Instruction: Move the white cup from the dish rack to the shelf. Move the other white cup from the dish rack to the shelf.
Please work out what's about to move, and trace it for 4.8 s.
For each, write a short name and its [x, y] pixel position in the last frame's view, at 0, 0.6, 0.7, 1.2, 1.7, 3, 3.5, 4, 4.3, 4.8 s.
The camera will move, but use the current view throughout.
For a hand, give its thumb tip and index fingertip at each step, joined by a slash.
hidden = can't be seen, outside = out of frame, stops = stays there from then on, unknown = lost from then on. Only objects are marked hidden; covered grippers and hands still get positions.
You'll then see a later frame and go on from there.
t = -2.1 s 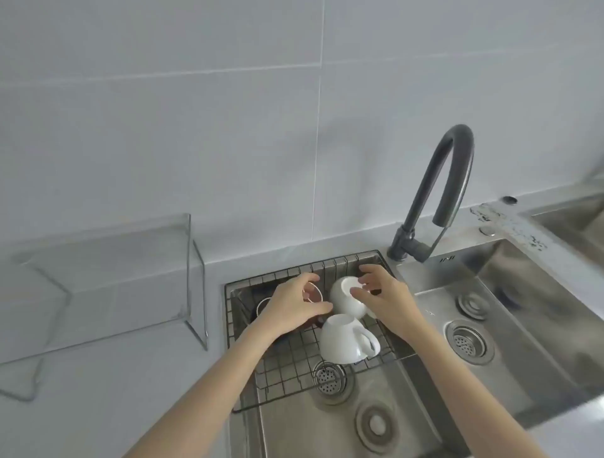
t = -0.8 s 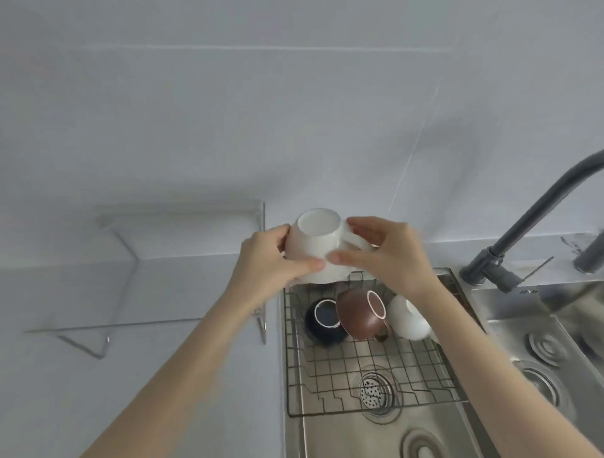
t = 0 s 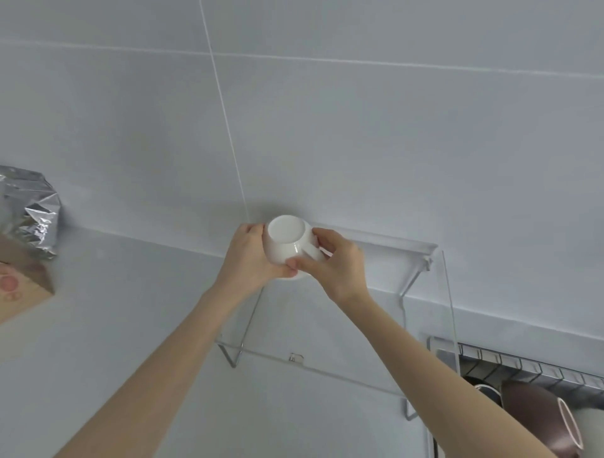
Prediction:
white cup: [591, 432] [591, 432] [591, 432] [591, 432] outside [483, 264] [379, 263] [381, 263] [390, 264] [388, 264]
brown cup: [542, 418] [542, 418] [542, 418] [542, 418] [542, 418] [542, 418] [542, 418] [542, 418] [542, 418] [552, 428]
left hand: [298, 272]/[275, 230] [291, 265]/[268, 238] [292, 266]/[266, 235] [552, 356]/[535, 300] outside [540, 301]/[493, 262] [393, 279]/[381, 284] [395, 277]/[382, 285] [404, 269]/[399, 267] [587, 405]/[564, 362]
right hand: [288, 262]/[305, 236] [277, 255]/[300, 227] [282, 258]/[305, 222] [557, 313]/[554, 284] outside [544, 328]/[545, 264] [410, 294]/[400, 247] [410, 287]/[397, 257] [454, 266]/[449, 229] outside

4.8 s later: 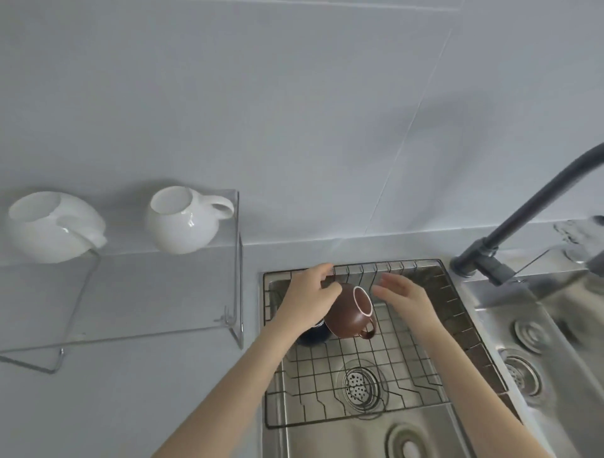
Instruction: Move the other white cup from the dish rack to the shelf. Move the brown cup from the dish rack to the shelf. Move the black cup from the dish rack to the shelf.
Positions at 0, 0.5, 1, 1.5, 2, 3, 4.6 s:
brown cup: [349, 310] [349, 311] [320, 256] [100, 283] [31, 295] [20, 300] [20, 300]
black cup: [314, 332] [314, 332] [314, 332] [314, 332] [314, 332] [314, 332] [232, 249]
left hand: [339, 284]/[334, 258] [340, 312]/[331, 280] [297, 270]/[293, 228] [30, 322]/[61, 273] outside [79, 302]/[96, 231] [203, 284]/[195, 211]
right hand: [371, 292]/[377, 275] [355, 320]/[354, 304] [324, 281]/[328, 239] [53, 311]/[91, 271] outside/[30, 292] [242, 214]/[223, 225] [237, 290]/[232, 235]

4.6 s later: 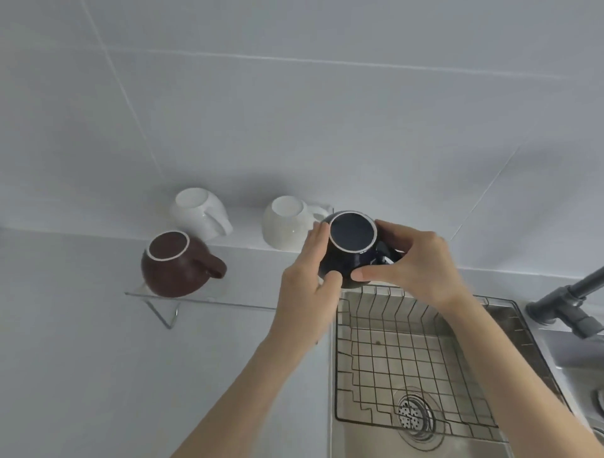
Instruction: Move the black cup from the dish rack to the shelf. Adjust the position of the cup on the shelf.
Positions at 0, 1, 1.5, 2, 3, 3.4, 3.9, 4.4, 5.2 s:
black cup: [350, 248] [275, 274] [271, 274] [276, 274] stops
left hand: [329, 270]/[330, 214] [239, 278]/[244, 246] [246, 258]/[259, 264] [239, 269]/[241, 246] [130, 248]/[144, 243] [124, 198]/[147, 198] [152, 185]/[178, 194] [152, 190]/[176, 195] [252, 197]/[270, 212]
right hand: [354, 279]/[358, 236] [300, 258]/[299, 239] unknown

